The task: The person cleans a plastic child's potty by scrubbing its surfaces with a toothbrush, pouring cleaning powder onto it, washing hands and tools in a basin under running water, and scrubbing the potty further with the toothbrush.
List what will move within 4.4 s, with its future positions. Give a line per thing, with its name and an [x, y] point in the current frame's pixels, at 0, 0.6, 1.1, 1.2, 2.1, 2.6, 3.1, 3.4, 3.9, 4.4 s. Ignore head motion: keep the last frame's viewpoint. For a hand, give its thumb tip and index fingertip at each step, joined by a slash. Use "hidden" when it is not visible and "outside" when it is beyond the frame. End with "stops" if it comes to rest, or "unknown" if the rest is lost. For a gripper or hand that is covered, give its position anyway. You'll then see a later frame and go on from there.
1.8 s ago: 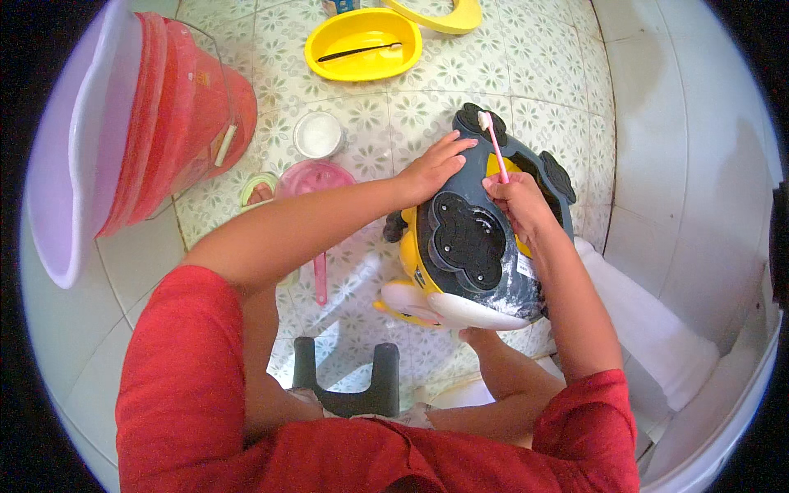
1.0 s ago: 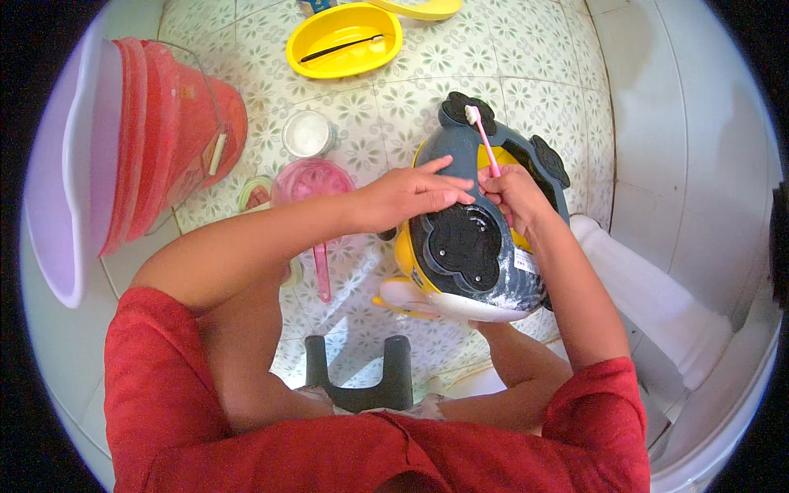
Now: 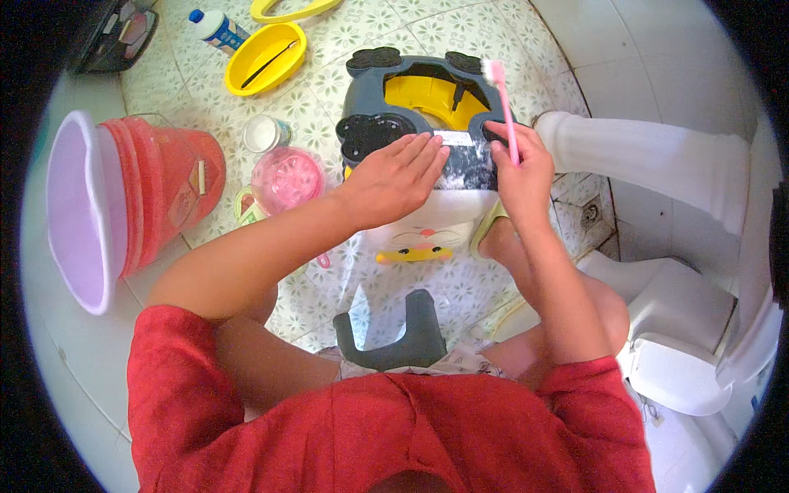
grey and yellow child's potty: [422, 148] [434, 159] [427, 156] [422, 157] [412, 148] [402, 151] [425, 151] [445, 151] [415, 144] [422, 147]
pink toothbrush: [505, 111] [506, 131] [501, 133] [489, 140] [436, 125] [432, 124] [558, 180] [532, 115] [448, 115] [502, 130]
left hand: [421, 180]/[438, 143] [481, 207]/[494, 160] [446, 209]/[460, 172] [444, 206]/[446, 166] [415, 160]/[344, 107] [409, 162]/[349, 134] [453, 209]/[477, 180] [459, 215]/[488, 196] [452, 195]/[461, 176] [431, 190]/[453, 136]
right hand: [491, 146]/[488, 126] [497, 155]/[491, 137] [496, 158]/[493, 139] [483, 160]/[480, 136] [450, 149]/[447, 117] [442, 150]/[440, 119] [536, 166]/[535, 143] [512, 134]/[506, 122] [470, 145]/[463, 135] [478, 146]/[488, 129]

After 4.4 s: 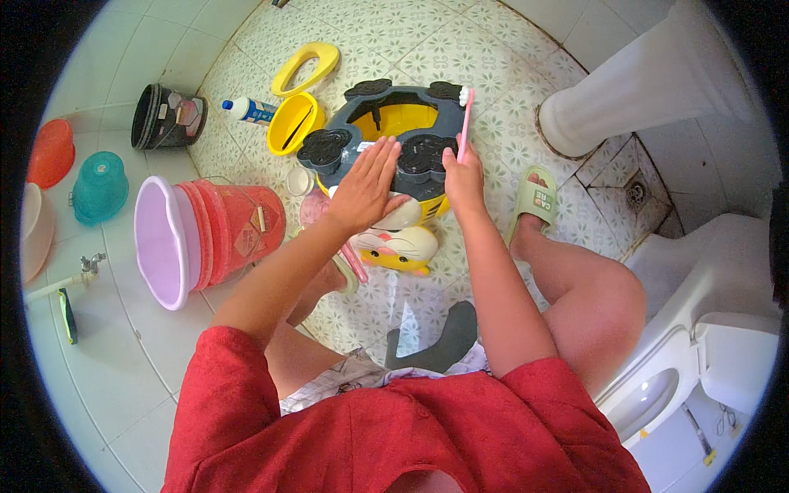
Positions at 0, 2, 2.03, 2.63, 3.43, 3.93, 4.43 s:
grey and yellow child's potty: [388, 160] [386, 198] [387, 199] [383, 199] [391, 218] [395, 216] [388, 212]
pink toothbrush: [466, 124] [475, 140] [475, 141] [473, 137] [367, 154] [372, 152] [349, 172]
left hand: [405, 194]/[400, 143] [445, 169]/[449, 167] [448, 176]/[451, 177] [432, 162]/[443, 156] [380, 172]/[380, 139] [374, 173]/[379, 143] [351, 192]/[339, 161]
right hand: [446, 146]/[456, 129] [455, 142]/[456, 142] [456, 142]/[456, 142] [454, 137]/[455, 137] [389, 152]/[384, 140] [386, 157]/[387, 144] [368, 171]/[360, 155]

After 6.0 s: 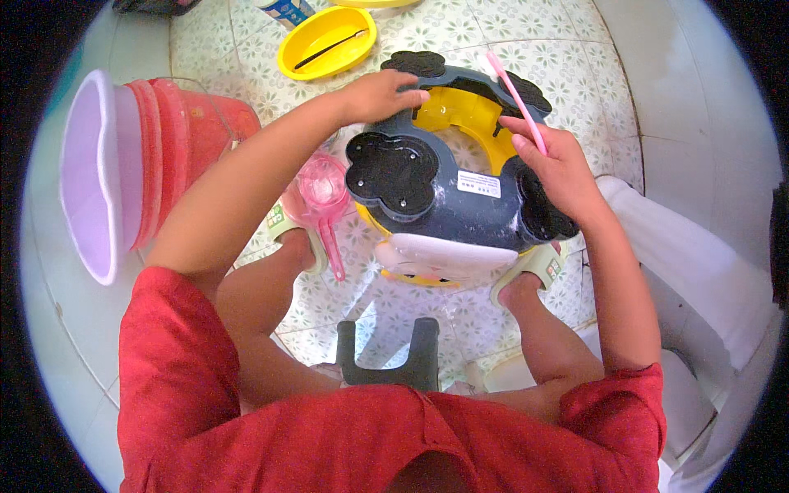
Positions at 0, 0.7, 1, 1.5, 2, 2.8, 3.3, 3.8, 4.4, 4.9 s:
grey and yellow child's potty: [459, 166] [456, 173] [458, 172] [456, 173] [451, 160] [452, 164] [443, 161] [465, 161] [469, 144] [472, 140]
pink toothbrush: [518, 102] [436, 220] [434, 211] [450, 209] [538, 211] [510, 209] [439, 234] [494, 205] [463, 208] [537, 228]
left hand: [427, 102]/[412, 77] [422, 222]/[445, 181] [410, 234]/[439, 190] [434, 244]/[453, 195] [517, 216]/[529, 148] [516, 216]/[527, 158] [443, 245]/[466, 210] [463, 237]/[472, 191] [454, 215]/[424, 173] [432, 187]/[453, 177]
right hand: [513, 140]/[507, 129] [457, 242]/[486, 203] [455, 237]/[491, 203] [464, 236]/[497, 203] [516, 219]/[545, 204] [498, 222]/[532, 205] [468, 238]/[504, 213] [497, 225]/[538, 205] [470, 224]/[521, 200] [516, 216]/[495, 181]

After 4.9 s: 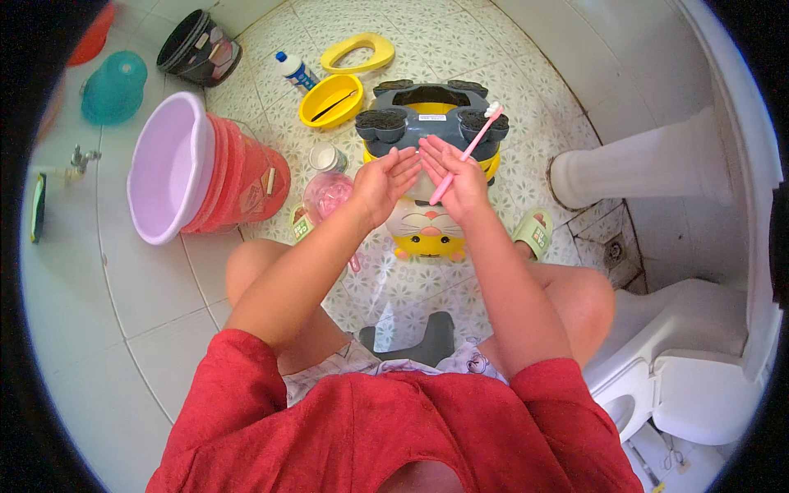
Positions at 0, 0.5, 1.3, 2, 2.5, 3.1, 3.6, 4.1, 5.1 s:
pink toothbrush: [466, 154] [446, 147] [356, 215] [345, 207] [350, 219] [296, 153] [189, 152] [110, 146] [110, 146]
translucent pink water ladle: [329, 197] [329, 197] [345, 211] [337, 200] [330, 217] [247, 158] [148, 162] [138, 170] [165, 176]
metal faucet lever: [79, 155] [79, 155] [79, 155] [79, 155] [79, 155] [79, 155] [79, 155] [81, 153] [90, 143]
left hand: [391, 143]/[409, 145] [387, 161]/[400, 158] [335, 216]/[334, 212] [337, 213]/[339, 215] [359, 228]/[362, 231] [304, 178]/[312, 171] [182, 159]/[187, 156] [164, 167]/[170, 163] [182, 184]/[188, 184]
right hand: [443, 144]/[431, 136] [417, 155]/[405, 155] [347, 207]/[355, 206] [360, 185]/[369, 183] [351, 219]/[359, 221] [302, 151]/[313, 156] [188, 146]/[201, 150] [85, 151]/[96, 140] [193, 175]/[197, 174]

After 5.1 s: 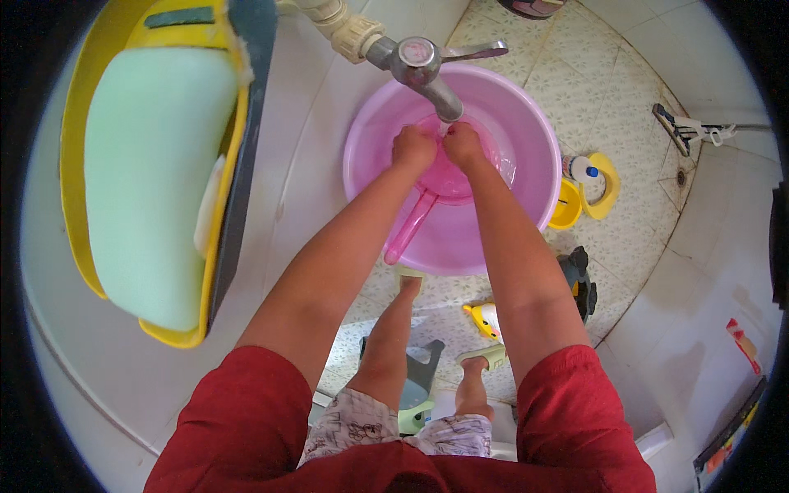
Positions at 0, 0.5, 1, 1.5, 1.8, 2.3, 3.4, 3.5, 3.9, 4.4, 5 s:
translucent pink water ladle: [446, 160] [468, 133] stops
left hand: [427, 132]/[427, 132] [416, 126]/[425, 131] [441, 95]/[455, 97] [474, 133]/[474, 120] [452, 95]/[470, 98] [467, 110]/[463, 118] [459, 111]/[476, 118] [446, 100]/[459, 104] [424, 107]/[430, 106] [463, 94]/[459, 108] [468, 102]/[467, 103]
right hand: [442, 137]/[442, 131] [440, 101]/[428, 113] [458, 118]/[459, 115] [471, 105]/[446, 105] [443, 117]/[435, 107] [456, 100]/[435, 104] [444, 106]/[446, 116] [437, 96]/[433, 99] [430, 112]/[423, 105] [470, 88]/[470, 103] [462, 89]/[466, 105]

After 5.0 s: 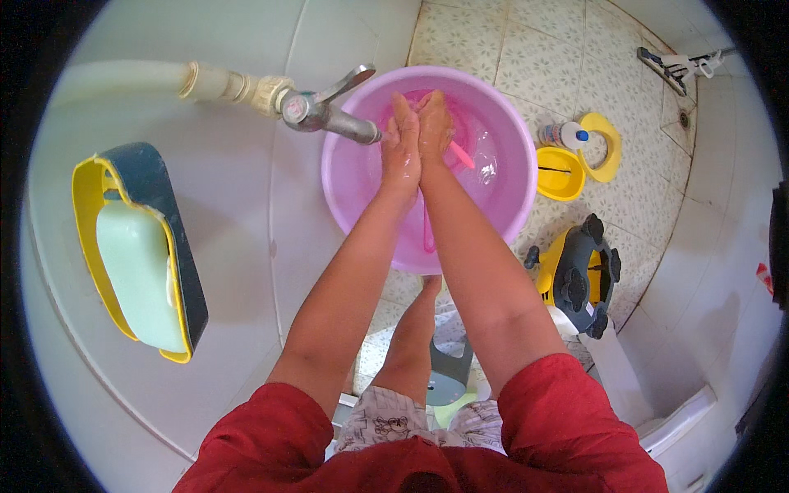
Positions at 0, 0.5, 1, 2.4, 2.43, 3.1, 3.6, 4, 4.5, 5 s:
metal faucet lever: [348, 83] [348, 83] [348, 83] [348, 83] [348, 83] [348, 83] [348, 83] [348, 83] [348, 83] [348, 113]
left hand: [411, 103]/[417, 101] [403, 99]/[423, 102] [384, 91]/[405, 95] [378, 93]/[398, 99] [383, 91]/[403, 99] [370, 107]/[402, 102] [445, 104]/[415, 95] [431, 113]/[430, 115] [406, 165]/[412, 127] [391, 114]/[374, 94]
right hand: [407, 90]/[417, 104] [401, 105]/[400, 104] [386, 118]/[388, 112] [404, 84]/[387, 99] [404, 84]/[386, 100] [378, 98]/[370, 111] [406, 126]/[421, 104] [407, 107]/[400, 108] [406, 117]/[404, 114] [414, 123]/[415, 123]

